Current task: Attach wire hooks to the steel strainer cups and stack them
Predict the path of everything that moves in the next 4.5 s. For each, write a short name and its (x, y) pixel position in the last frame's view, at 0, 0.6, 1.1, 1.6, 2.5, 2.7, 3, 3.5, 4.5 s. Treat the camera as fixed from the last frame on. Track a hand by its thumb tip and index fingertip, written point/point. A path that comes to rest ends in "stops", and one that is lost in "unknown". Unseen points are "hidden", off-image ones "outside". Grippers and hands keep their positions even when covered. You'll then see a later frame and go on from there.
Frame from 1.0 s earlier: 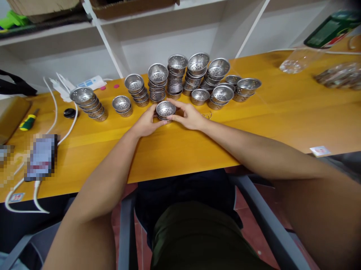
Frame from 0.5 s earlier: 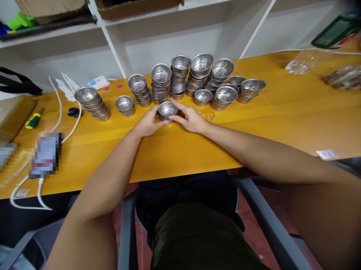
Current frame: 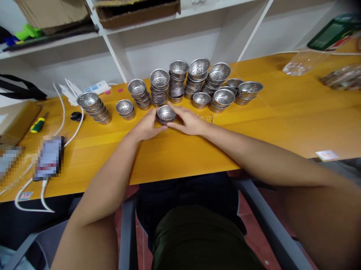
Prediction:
perforated steel strainer cup: (125, 108) (126, 107) (146, 103) (165, 112) (166, 109) stops
left hand: (166, 127)/(164, 111) (139, 113)/(119, 97) (158, 117)/(143, 90) (174, 123)/(168, 105) (172, 120)/(163, 101) (171, 121)/(164, 101) (168, 120)/(163, 101) (167, 122)/(163, 101) (138, 113)/(123, 99)
right hand: (166, 126)/(162, 103) (167, 127)/(164, 102) (166, 127)/(155, 105) (165, 124)/(169, 123) (181, 118)/(180, 108) (175, 117)/(168, 101) (173, 116)/(167, 104) (171, 117)/(169, 106) (174, 113)/(170, 101)

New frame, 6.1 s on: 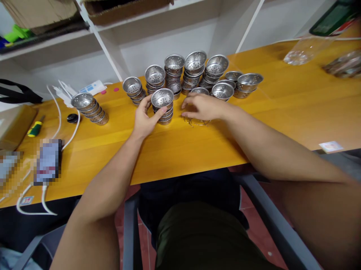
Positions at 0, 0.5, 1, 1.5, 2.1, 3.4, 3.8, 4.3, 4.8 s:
perforated steel strainer cup: (132, 86) (132, 86) (132, 86) (132, 86) (132, 88) (113, 89) (154, 110) (164, 117) (165, 120)
perforated steel strainer cup: hidden hidden hidden hidden hidden (123, 95) (150, 117) (160, 128) (160, 130)
left hand: (164, 109)/(157, 94) (160, 106)/(159, 98) (161, 107)/(160, 99) (145, 99)/(124, 85) (142, 98)/(124, 87) (108, 87)/(113, 84) (165, 124)/(158, 98) (172, 131)/(168, 113) (176, 136)/(172, 120)
right hand: (178, 117)/(182, 109) (170, 108)/(162, 100) (168, 108)/(163, 103) (167, 118)/(166, 90) (168, 116)/(166, 92) (164, 119)/(167, 104) (175, 102)/(172, 95) (175, 131)/(174, 131) (173, 126)/(178, 124)

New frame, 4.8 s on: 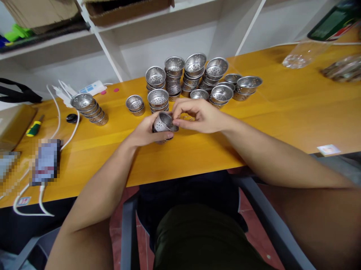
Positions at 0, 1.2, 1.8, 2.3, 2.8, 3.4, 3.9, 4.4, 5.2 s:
perforated steel strainer cup: (164, 122) (148, 94) (162, 95) (164, 97) stops
perforated steel strainer cup: (159, 132) (138, 110) (147, 115) (147, 116) (148, 118) (148, 120) (143, 114) (153, 114) (151, 113)
left hand: (174, 138)/(171, 122) (149, 103)/(140, 92) (161, 113)/(154, 94) (164, 117)/(156, 93) (164, 118)/(159, 94) (159, 118)/(157, 96) (161, 121)/(143, 88) (167, 128)/(153, 93) (167, 128)/(148, 91)
right hand: (172, 128)/(177, 126) (165, 115)/(161, 99) (167, 104)/(160, 93) (167, 108)/(164, 98) (168, 107)/(161, 85) (166, 106)/(161, 88) (168, 106)/(162, 84) (163, 128)/(153, 127) (196, 84)/(191, 99)

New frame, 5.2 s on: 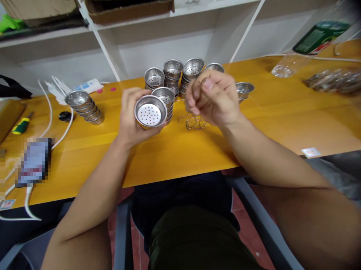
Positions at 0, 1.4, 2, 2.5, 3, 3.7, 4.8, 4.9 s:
perforated steel strainer cup: (151, 113) (161, 91) stops
perforated steel strainer cup: (130, 101) (130, 101) (130, 101) (130, 101) (119, 95) (157, 116) hidden hidden
left hand: (165, 129)/(148, 91) (160, 102)/(155, 83) (159, 101)/(155, 83) (141, 107)/(118, 89) (140, 103)/(115, 85) (170, 131)/(164, 101) unknown
right hand: (197, 86)/(190, 101) (168, 99)/(162, 93) (166, 99)/(161, 93) (175, 102)/(173, 75) (176, 110)/(170, 83) (160, 132)/(161, 128) (182, 109)/(187, 112) (182, 113)/(185, 115)

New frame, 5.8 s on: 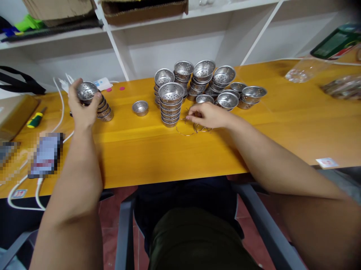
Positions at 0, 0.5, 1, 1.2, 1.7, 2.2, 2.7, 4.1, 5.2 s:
perforated steel strainer cup: (140, 108) (140, 108) (140, 108) (140, 108) (140, 108) (140, 108) (135, 101) (163, 132) (82, 87)
left hand: (106, 98)/(81, 80) (98, 94)/(82, 82) (104, 96)/(82, 82) (105, 91)/(81, 82) (101, 93)/(73, 79) (143, 110)/(129, 96) (145, 113)/(132, 93) (166, 146)/(167, 127) (103, 93)/(63, 74)
right hand: (186, 118)/(191, 121) (186, 119)/(191, 121) (185, 119)/(190, 121) (185, 119)/(190, 121) (186, 122)/(188, 122) (187, 117)/(188, 120) (186, 106)/(189, 111) (180, 131)/(194, 131) (183, 124)/(184, 125)

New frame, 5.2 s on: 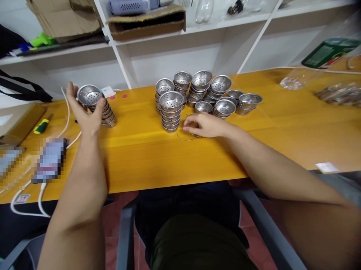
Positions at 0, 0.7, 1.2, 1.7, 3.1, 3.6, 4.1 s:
perforated steel strainer cup: (171, 102) (171, 102) (132, 98) (118, 92) stops
stack of steel strainer cups: (171, 113) (171, 113) (136, 109) (124, 103) stops
stack of steel strainer cups: (164, 89) (164, 89) (164, 89) (164, 89) (163, 107) (167, 109) (172, 107)
left hand: (107, 101)/(71, 84) (98, 102)/(81, 89) (100, 102)/(82, 89) (104, 97)/(72, 87) (166, 109)/(158, 97) (170, 121)/(160, 99) (175, 126)/(167, 104)
right hand: (183, 129)/(184, 130) (177, 126)/(178, 116) (141, 122)/(144, 113) (149, 120)/(150, 118) (171, 114)/(164, 93) (172, 116)/(164, 105) (168, 114)/(165, 105)

